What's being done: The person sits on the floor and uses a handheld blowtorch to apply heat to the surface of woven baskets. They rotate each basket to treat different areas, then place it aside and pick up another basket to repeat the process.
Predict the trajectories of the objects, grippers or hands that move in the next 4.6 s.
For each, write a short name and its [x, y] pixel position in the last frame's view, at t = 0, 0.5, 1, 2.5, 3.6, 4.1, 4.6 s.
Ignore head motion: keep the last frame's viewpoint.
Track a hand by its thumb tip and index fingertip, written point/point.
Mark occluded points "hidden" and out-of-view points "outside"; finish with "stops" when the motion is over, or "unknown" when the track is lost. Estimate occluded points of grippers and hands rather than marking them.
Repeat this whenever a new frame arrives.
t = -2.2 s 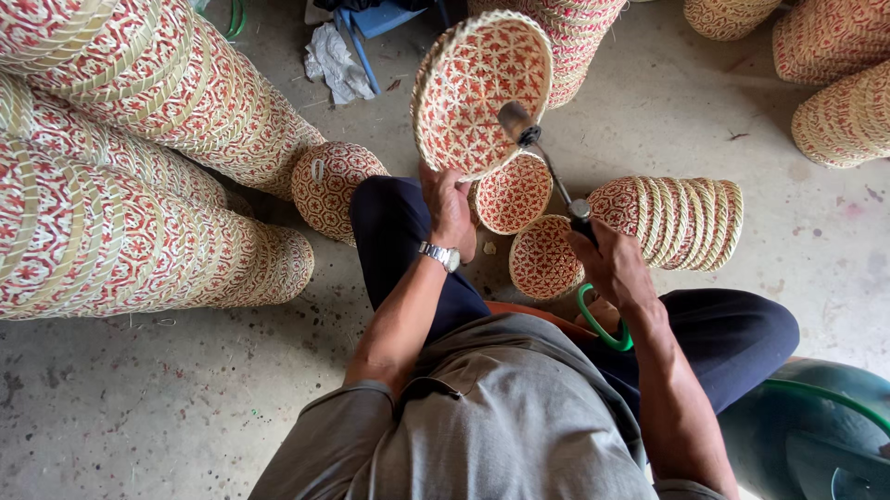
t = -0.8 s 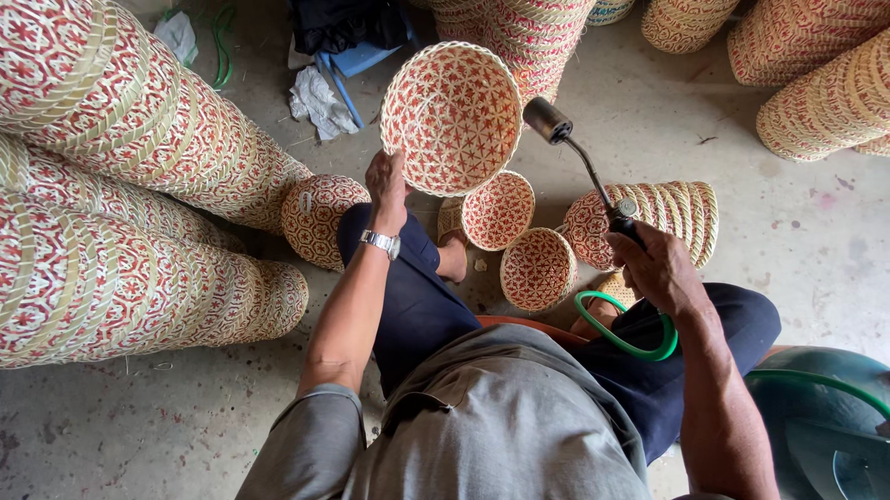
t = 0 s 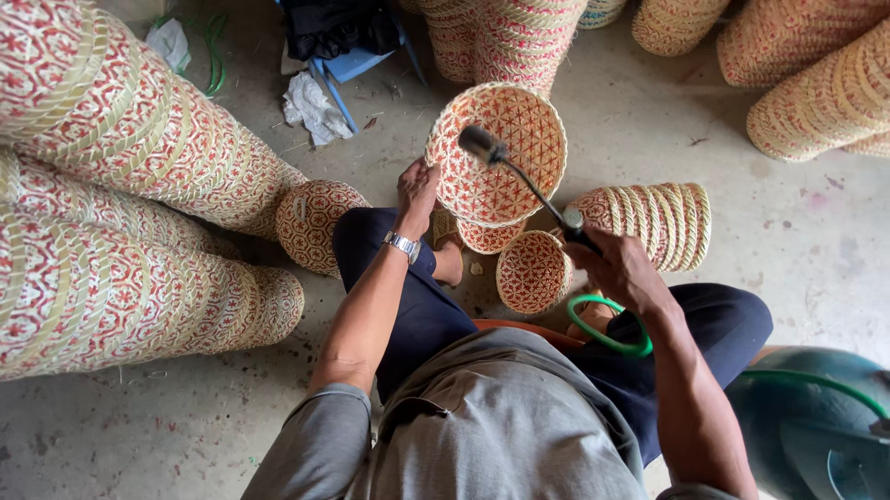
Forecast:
handheld gas blowtorch with green hose: [549, 206] [675, 193] [664, 190] [731, 220] [725, 221] [740, 231] [693, 221]
red-patterned woven basket: [496, 153] [363, 112] [253, 169] [317, 218] stops
red-patterned woven basket: [489, 233] [489, 233] [489, 233] [489, 233] [497, 215] [499, 195] [490, 154]
left hand: [438, 163]/[444, 164] [357, 177]/[355, 165] [281, 215]/[215, 198] [340, 157]/[296, 127] [511, 235]/[494, 208] [473, 223]/[453, 210] [468, 204]/[468, 192]
right hand: [571, 249]/[575, 251] [672, 246]/[664, 262] [667, 245]/[661, 263] [719, 265]/[713, 277] [710, 277]/[695, 266] [722, 280]/[705, 268] [681, 268]/[671, 280]

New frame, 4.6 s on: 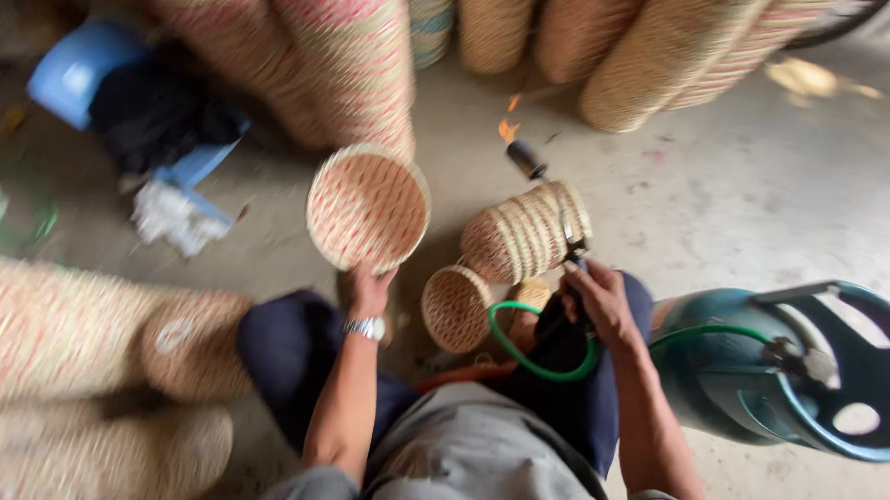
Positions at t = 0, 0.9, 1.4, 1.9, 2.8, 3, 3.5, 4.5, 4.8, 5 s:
handheld gas blowtorch with green hose: [565, 222] [499, 261] [497, 256] [481, 262] [479, 277] [472, 268] [466, 259] [506, 230] [518, 219] [497, 226]
red-patterned woven basket: [369, 208] [349, 198] [382, 218] [394, 223] [362, 231] [394, 229] [405, 218] [432, 246] [462, 306] [462, 315]
left hand: [368, 257]/[366, 244] [315, 253]/[317, 240] [333, 249]/[338, 244] [340, 235]/[329, 225] [315, 225]/[291, 202] [334, 236]/[331, 250] [365, 261]/[361, 249] [423, 312]/[424, 295] [376, 295]/[363, 267] [401, 295]/[398, 269]
right hand: [569, 267]/[565, 280] [516, 305]/[527, 319] [514, 299]/[528, 315] [505, 307]/[517, 319] [512, 325]/[529, 342] [495, 316]/[511, 332] [485, 306]/[498, 305] [484, 280]/[501, 282] [516, 278]/[534, 272] [508, 282]/[523, 274]

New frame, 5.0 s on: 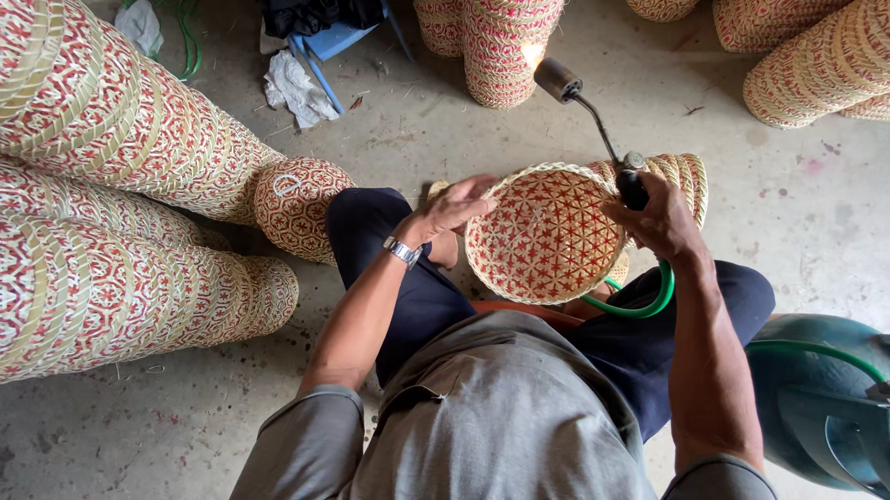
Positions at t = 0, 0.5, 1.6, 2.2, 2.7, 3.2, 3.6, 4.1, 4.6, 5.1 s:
handheld gas blowtorch with green hose: [610, 147] [550, 208] [547, 211] [560, 210] [584, 195] [576, 175] [608, 200] [630, 203] [654, 206] [661, 195]
red-patterned woven basket: [545, 233] [511, 167] [463, 113] [445, 100] [460, 118] [471, 141] [446, 111] [445, 88] [411, 113] [417, 64]
left hand: [488, 202]/[489, 182] [464, 193]/[462, 185] [437, 176]/[415, 153] [420, 164]/[399, 142] [407, 148]/[401, 139] [416, 132]/[414, 131] [387, 86]/[381, 73] [398, 47]/[405, 21] [428, 72]/[421, 50] [390, 73]/[389, 55]
right hand: [605, 206]/[622, 204] [577, 244]/[579, 245] [571, 250]/[570, 254] [581, 254]/[579, 264] [600, 237]/[603, 264] [598, 219]/[599, 246] [635, 243]/[626, 268] [652, 248]/[640, 270] [664, 248]/[650, 259] [667, 239]/[655, 252]

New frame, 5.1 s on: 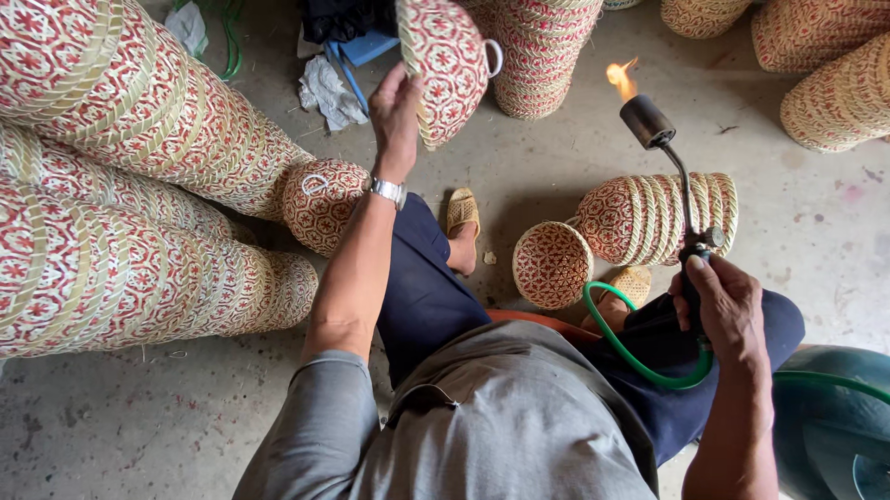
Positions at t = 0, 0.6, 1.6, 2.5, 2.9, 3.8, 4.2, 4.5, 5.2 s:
handheld gas blowtorch with green hose: [687, 211] [607, 203] [625, 212] [629, 210] [631, 194] [598, 199] [593, 211] [576, 211] [617, 190]
red-patterned woven basket: [445, 67] [471, 103] [438, 97] [449, 88] [453, 94] [466, 109] [464, 109] [462, 102] [444, 90]
left hand: [418, 75]/[418, 57] [419, 105]/[429, 101] [355, 114]/[371, 94] [373, 115]/[387, 100] [377, 100]/[389, 108] [422, 125]/[430, 113] [412, 126]/[425, 112] [420, 119]/[427, 105] [371, 108]/[383, 106]
right hand: [691, 257]/[677, 269] [638, 249]/[632, 276] [656, 260]/[646, 284] [647, 262]/[636, 285] [660, 239]/[649, 267] [623, 251]/[627, 277] [624, 257]/[626, 280] [613, 252]/[613, 266] [645, 236]/[645, 266]

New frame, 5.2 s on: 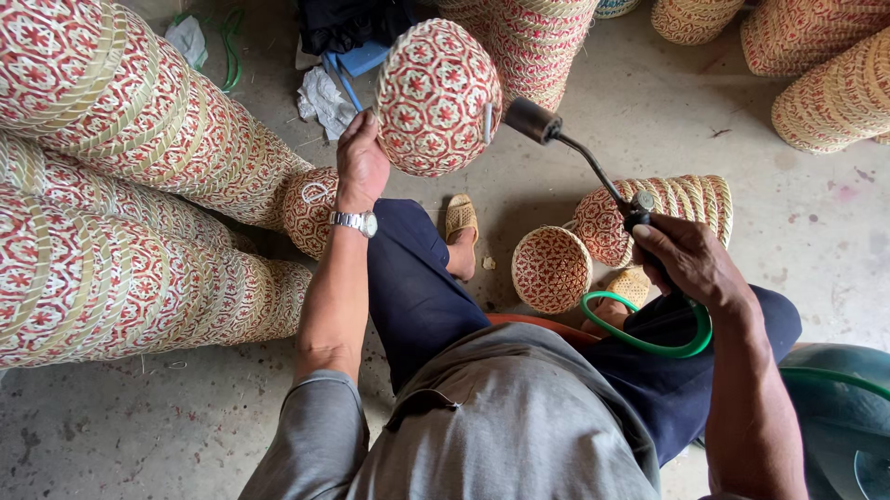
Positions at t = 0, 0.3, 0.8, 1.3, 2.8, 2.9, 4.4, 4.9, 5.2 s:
handheld gas blowtorch with green hose: [609, 187] [588, 192] [573, 196] [678, 163] [786, 187] [762, 185] hidden [611, 200] [617, 191]
red-patterned woven basket: [438, 97] [443, 109] [453, 110] [340, 112] [341, 201] stops
red-patterned woven basket: [551, 268] [551, 268] [551, 268] [551, 268] [551, 268] [561, 243] [514, 168] [439, 88] [441, 87]
left hand: [368, 116]/[380, 114] [379, 128]/[388, 118] [397, 129]/[407, 116] [260, 142]/[248, 120] [575, 238]/[571, 209] [574, 252]/[583, 228] [493, 219]/[490, 204] [431, 161]/[417, 147] [429, 161]/[410, 144]
right hand: [639, 231]/[640, 261] [627, 235]/[629, 263] [606, 232]/[608, 256] [693, 219]/[683, 245] [771, 244]/[756, 234] [753, 237]/[739, 225] [585, 168]/[578, 170] [636, 253]/[644, 266] [632, 244]/[638, 260]

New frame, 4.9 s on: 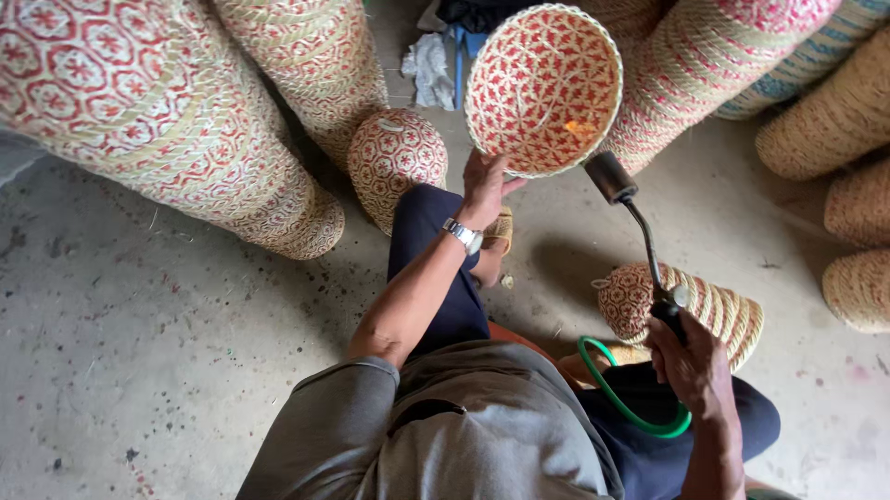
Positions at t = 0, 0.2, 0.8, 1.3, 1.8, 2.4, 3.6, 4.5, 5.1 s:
handheld gas blowtorch with green hose: [652, 264] [664, 258] [676, 246] [689, 241] [662, 238] [627, 264] [707, 235] [611, 230] [653, 248]
red-patterned woven basket: [544, 92] [542, 92] [544, 118] [547, 157] [553, 183] [537, 157] [569, 251] [537, 196] [519, 174]
left hand: [504, 153]/[497, 135] [504, 151]/[493, 128] [501, 155]/[493, 129] [506, 163]/[502, 136] [514, 183]/[514, 162] [509, 209]/[502, 192] [517, 250]/[529, 244] [504, 236]/[492, 203] [477, 204]/[473, 180]
right hand: [652, 320]/[652, 336] [653, 311]/[651, 328] [673, 298]/[669, 313] [690, 295]/[685, 314] [663, 294]/[658, 302] [629, 314]/[631, 310] [688, 271]/[686, 287] [615, 285]/[620, 282] [660, 300]/[653, 321]

